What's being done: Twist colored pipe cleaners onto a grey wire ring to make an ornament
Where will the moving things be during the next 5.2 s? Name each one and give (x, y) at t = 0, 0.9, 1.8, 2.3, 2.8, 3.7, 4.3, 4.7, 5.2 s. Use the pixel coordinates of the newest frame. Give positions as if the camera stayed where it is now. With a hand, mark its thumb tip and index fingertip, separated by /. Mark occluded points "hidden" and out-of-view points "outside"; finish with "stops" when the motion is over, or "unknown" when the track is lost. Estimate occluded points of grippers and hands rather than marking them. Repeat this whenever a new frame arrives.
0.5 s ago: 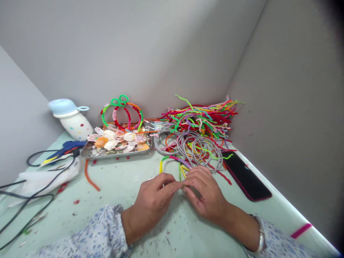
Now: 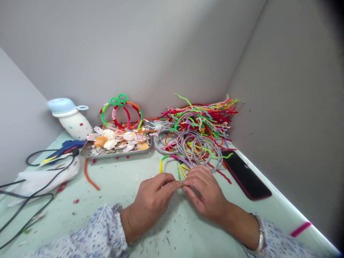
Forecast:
light green pipe cleaner: (180, 178) (180, 178) (178, 179) (181, 184) (181, 186) (180, 186) (179, 190) stops
left hand: (173, 187)/(182, 185) (173, 188)/(182, 184) (175, 187)/(182, 184) (174, 187)/(181, 185) (175, 188)/(180, 185) (174, 185)/(178, 187) (174, 183)/(176, 191) (173, 187)/(179, 187) (175, 185)/(179, 186)

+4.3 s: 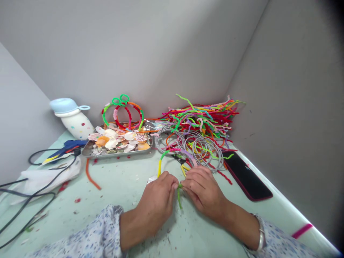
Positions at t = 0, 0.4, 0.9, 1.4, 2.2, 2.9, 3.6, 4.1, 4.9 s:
light green pipe cleaner: (180, 191) (179, 190) (180, 189) (182, 189) (181, 184) (179, 178) (178, 179) (180, 179) (181, 180)
left hand: (175, 183)/(177, 191) (174, 188)/(180, 187) (175, 185)/(180, 186) (176, 186)/(178, 189) (178, 185)/(178, 189) (179, 181)/(176, 191) (176, 181)/(172, 192) (174, 186)/(179, 179) (173, 189)/(182, 183)

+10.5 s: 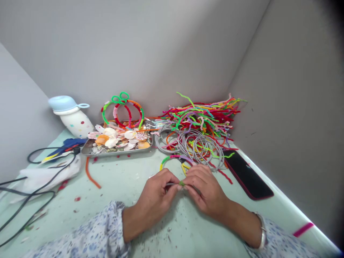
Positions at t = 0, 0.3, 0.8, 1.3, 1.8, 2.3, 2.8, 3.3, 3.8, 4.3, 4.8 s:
grey wire ring wrapped in colored pipe cleaners: (177, 170) (177, 170) (178, 170) (178, 170) (178, 169) (179, 169) (179, 170) (180, 169) (181, 164) stops
left hand: (179, 184)/(179, 189) (179, 185)/(177, 191) (178, 183)/(179, 189) (177, 182)/(177, 191) (176, 181)/(180, 179) (174, 183)/(181, 184) (172, 184)/(184, 183) (175, 185)/(184, 182) (176, 182)/(181, 183) stops

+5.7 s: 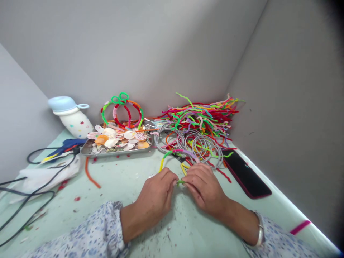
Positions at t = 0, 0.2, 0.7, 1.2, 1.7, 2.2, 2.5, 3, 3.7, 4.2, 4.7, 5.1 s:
grey wire ring wrapped in colored pipe cleaners: (178, 166) (177, 166) (179, 166) (178, 166) (178, 166) (178, 166) (178, 167) (179, 168) (180, 173) (182, 170) stops
left hand: (174, 182)/(179, 186) (175, 181)/(178, 187) (173, 182)/(181, 179) (176, 183)/(180, 182) (175, 183)/(180, 185) (179, 183)/(178, 186) (179, 183)/(176, 189) (179, 181)/(176, 188) (178, 182)/(175, 192) (174, 183)/(177, 177) (175, 187)/(183, 186) (174, 188)/(183, 185)
right hand: (188, 183)/(183, 182) (188, 184)/(183, 183) (188, 183)/(184, 182) (188, 183)/(184, 183) (188, 184)/(183, 183) (187, 183)/(183, 184) (185, 185)/(182, 186) (183, 189)/(180, 181) (184, 190)/(180, 191) (188, 186)/(185, 186) (190, 187)/(187, 186) (190, 187)/(187, 188)

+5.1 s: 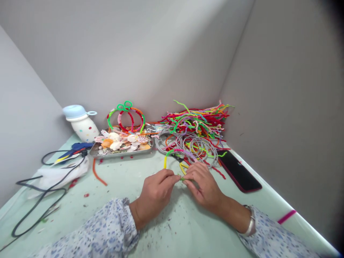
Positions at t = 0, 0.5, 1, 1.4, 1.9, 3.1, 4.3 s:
grey wire ring wrapped in colored pipe cleaners: (181, 165) (182, 163) (179, 166) (178, 167) (177, 168) (178, 167) (178, 172)
light green pipe cleaner: (182, 179) (181, 181) (180, 182) (179, 183) (178, 185) (180, 181) (181, 183)
left hand: (173, 181)/(181, 179) (175, 180)/(180, 180) (174, 181)/(177, 185) (174, 184)/(178, 187) (175, 185)/(174, 193) (176, 184)/(179, 186) (178, 179)/(177, 189)

